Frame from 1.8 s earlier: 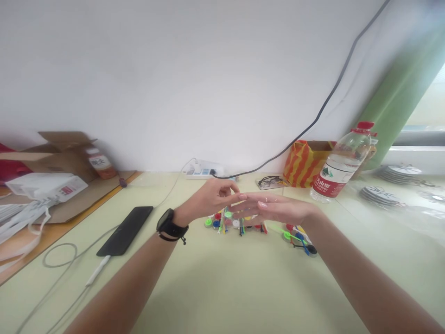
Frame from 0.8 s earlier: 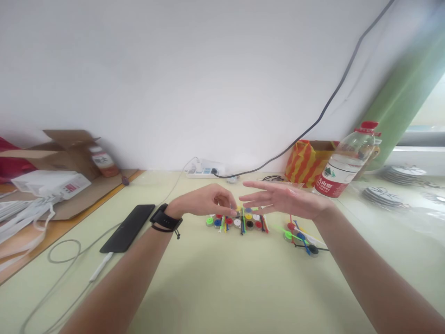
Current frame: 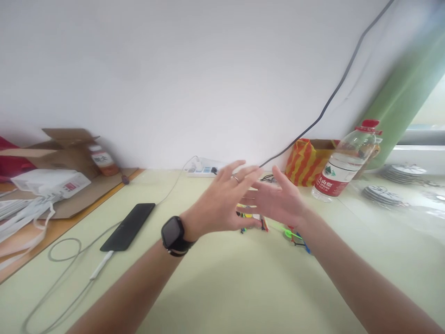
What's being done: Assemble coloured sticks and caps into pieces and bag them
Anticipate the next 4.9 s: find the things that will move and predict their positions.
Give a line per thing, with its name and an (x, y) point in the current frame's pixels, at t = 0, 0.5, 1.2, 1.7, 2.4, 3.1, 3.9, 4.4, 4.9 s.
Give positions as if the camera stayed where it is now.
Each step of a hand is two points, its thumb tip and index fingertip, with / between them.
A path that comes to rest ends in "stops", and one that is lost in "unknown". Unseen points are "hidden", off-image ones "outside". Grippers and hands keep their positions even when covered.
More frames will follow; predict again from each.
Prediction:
clear plastic zip bag: (249, 203) (249, 208) (236, 212) (236, 209) (243, 208) (244, 210) (248, 207) (247, 210) (236, 211)
red stick with cap: hidden hidden (291, 225) (285, 201) (248, 204) hidden hidden hidden hidden
green stick with cap: (288, 233) (288, 233) (288, 233) (288, 233) (288, 233) (284, 225) (254, 197) (248, 204) (242, 214)
left hand: (260, 220)/(267, 174) (251, 216)/(257, 193) (243, 227)/(251, 198) (238, 220)/(250, 199) (244, 216)/(259, 203) (245, 215)/(258, 203) (250, 212)/(263, 194) (251, 215)/(266, 199) (246, 186)/(261, 200)
right hand: (272, 165)/(238, 183) (254, 175)/(239, 191) (287, 215)/(290, 215) (293, 197)/(298, 200) (262, 192)/(260, 193) (286, 221)/(274, 217) (259, 181)/(260, 184) (253, 196)/(255, 200) (271, 193)/(270, 195)

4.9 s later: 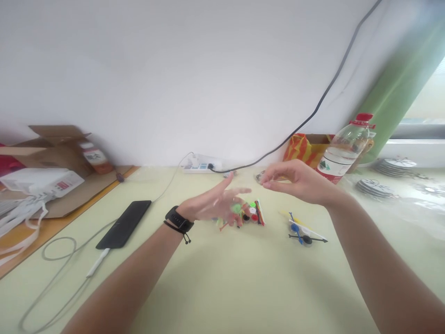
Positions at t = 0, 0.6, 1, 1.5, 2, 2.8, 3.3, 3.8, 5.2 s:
clear plastic zip bag: (230, 206) (239, 196) (254, 201) (248, 209) (251, 208) (254, 201) (264, 198) (259, 204) (251, 201)
green stick with cap: (236, 209) (242, 193) (241, 197) (240, 203) (242, 205) (241, 196) (248, 198) (245, 199) (242, 200)
blue stick with cap: (295, 227) (295, 227) (293, 228) (293, 176) (274, 182) (259, 209) (265, 209) (260, 215) (253, 205)
yellow stick with cap: (296, 221) (296, 221) (296, 221) (296, 221) (296, 221) (299, 218) (299, 216) (302, 213) hidden
left hand: (240, 182)/(256, 195) (242, 191)/(240, 199) (248, 207)/(250, 204) (249, 215)/(246, 212) (250, 218)/(247, 213) (251, 208)/(252, 198) (263, 203)/(265, 204) (263, 209)/(263, 206) (257, 215)/(254, 200)
right hand: (264, 188)/(263, 190) (294, 219)/(289, 216) (291, 217)/(290, 217) (306, 167)/(307, 167) (282, 170)/(285, 174) (293, 218)/(289, 213) (290, 215)/(290, 212) (293, 212)/(286, 210) (278, 173)/(280, 173)

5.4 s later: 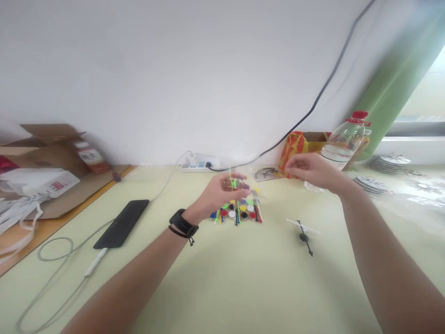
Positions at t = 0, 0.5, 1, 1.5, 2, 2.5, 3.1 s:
clear plastic zip bag: (243, 183) (251, 199) (256, 207) (255, 209) (255, 206) (255, 202) (252, 203)
green stick with cap: (234, 184) (240, 194) (245, 200) (246, 200) (248, 202) (244, 198) (241, 198)
yellow stick with cap: (253, 193) (260, 202) (262, 209) (262, 211) (261, 211) (262, 205) (259, 204)
white stick with cap: (304, 227) (303, 228) (302, 217) (307, 183) (282, 169) hidden hidden
black stick with cap: (304, 238) (304, 238) (293, 224) (292, 225) (292, 225) (292, 225) (285, 217)
left hand: (251, 193)/(248, 183) (261, 200)/(259, 193) (263, 224)/(261, 204) (261, 225)/(261, 204) (265, 224)/(261, 205) (262, 211)/(256, 194) (262, 213)/(257, 196)
right hand: (284, 177)/(287, 178) (298, 228)/(290, 223) (301, 210)/(292, 205) (307, 179)/(304, 176) (290, 166)/(290, 164) (287, 172)/(287, 173) (304, 219)/(299, 217)

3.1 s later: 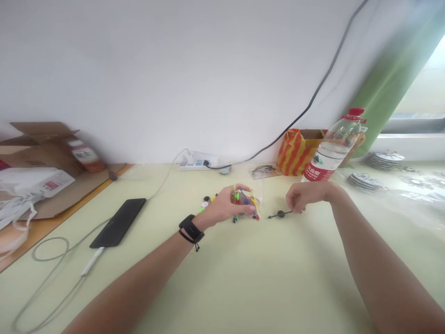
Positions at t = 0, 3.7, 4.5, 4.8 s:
clear plastic zip bag: (248, 200) (252, 201) (243, 231) (236, 225)
green stick with cap: (237, 196) (243, 197) (235, 223) (231, 227)
yellow stick with cap: (254, 201) (258, 206) (248, 247) (236, 240)
black stick with cap: (281, 214) (264, 196) (253, 233) (241, 225)
left hand: (257, 210)/(253, 194) (261, 213)/(258, 198) (242, 263)/(241, 212) (243, 251)/(242, 228)
right hand: (299, 216)/(295, 214) (271, 181)/(267, 182) (255, 214)/(251, 218) (256, 215)/(252, 217)

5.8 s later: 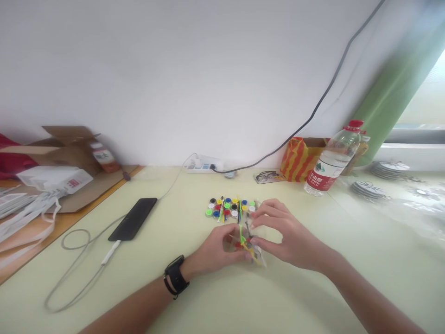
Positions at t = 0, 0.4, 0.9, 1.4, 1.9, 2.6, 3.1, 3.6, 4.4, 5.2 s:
clear plastic zip bag: (250, 245) (250, 249) (241, 242) (243, 235) (243, 230) (244, 246) (237, 252) (250, 245) (252, 230) (250, 251)
red stick with cap: (239, 247) hidden hidden hidden (232, 237) (234, 248) (226, 254) hidden hidden (241, 255)
green stick with cap: (243, 240) (239, 242) (231, 236) (234, 230) (233, 227) (235, 237) (230, 253) (246, 242) (252, 226) (246, 249)
blue stick with cap: hidden hidden hidden hidden (243, 231) (247, 244) (241, 252) (256, 248) hidden (253, 253)
yellow stick with cap: (255, 256) (252, 262) (239, 253) (243, 244) (243, 243) (244, 257) (237, 268) (254, 259) (253, 238) (250, 270)
white stick with cap: hidden hidden hidden hidden hidden (253, 253) (247, 262) hidden hidden (259, 259)
black stick with cap: (251, 241) (253, 243) (243, 234) (245, 234) (242, 226) (245, 240) (241, 249) (256, 243) (262, 229) (255, 251)
left hand: (253, 257)/(247, 242) (251, 253)/(249, 236) (249, 243)/(247, 228) (246, 241)/(245, 232) (244, 239)/(243, 232) (243, 234)/(243, 237) (243, 232)/(242, 237) (251, 252)/(253, 243) (253, 270)/(253, 227) (249, 242)/(246, 246)
right hand: (257, 238)/(254, 233) (257, 229)/(254, 233) (250, 229)/(248, 222) (249, 228)/(251, 234) (248, 229)/(249, 228) (247, 232)/(249, 236) (251, 228)/(248, 231) (253, 230)/(257, 233) (266, 213)/(263, 217) (258, 219)/(257, 220)

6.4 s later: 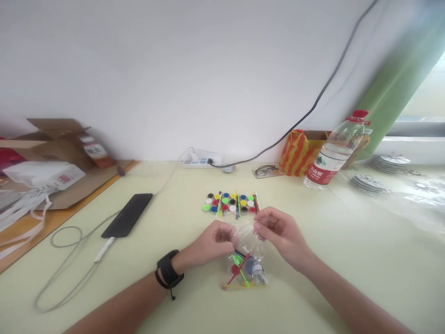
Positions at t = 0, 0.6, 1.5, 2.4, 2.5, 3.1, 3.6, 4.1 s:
clear plastic zip bag: (246, 260) (250, 259) (244, 252) (248, 255) (246, 256) (246, 255) (243, 249) (244, 245)
red stick with cap: (235, 270) (240, 270) (235, 259) (239, 264) (236, 264) (237, 263) (234, 255) (235, 250)
green stick with cap: (238, 261) (243, 260) (239, 250) (242, 254) (240, 253) (241, 252) (237, 246) (238, 242)
blue stick with cap: (249, 266) (253, 266) (248, 257) (252, 262) (249, 261) (250, 260) (246, 253) (247, 248)
yellow stick with cap: (250, 284) (251, 284) (245, 275) (250, 279) (247, 281) (248, 279) (244, 272) (245, 264)
white stick with cap: (257, 270) (262, 268) (255, 261) (260, 266) (258, 267) (258, 265) (254, 259) (255, 253)
black stick with cap: (250, 263) (254, 260) (248, 251) (253, 255) (250, 256) (251, 254) (248, 249) (248, 243)
left hand: (241, 252)/(235, 251) (237, 247)/(233, 240) (225, 215)/(232, 219) (237, 224)/(238, 226) (239, 225)/(239, 222) (237, 227)/(238, 224) (235, 223)/(237, 218) (233, 221)/(234, 218)
right hand: (256, 225)/(257, 225) (256, 224)/(259, 224) (265, 219)/(258, 225) (256, 221)/(256, 229) (255, 223)/(254, 229) (255, 228)/(251, 226) (256, 225)/(250, 222) (262, 222)/(254, 221)

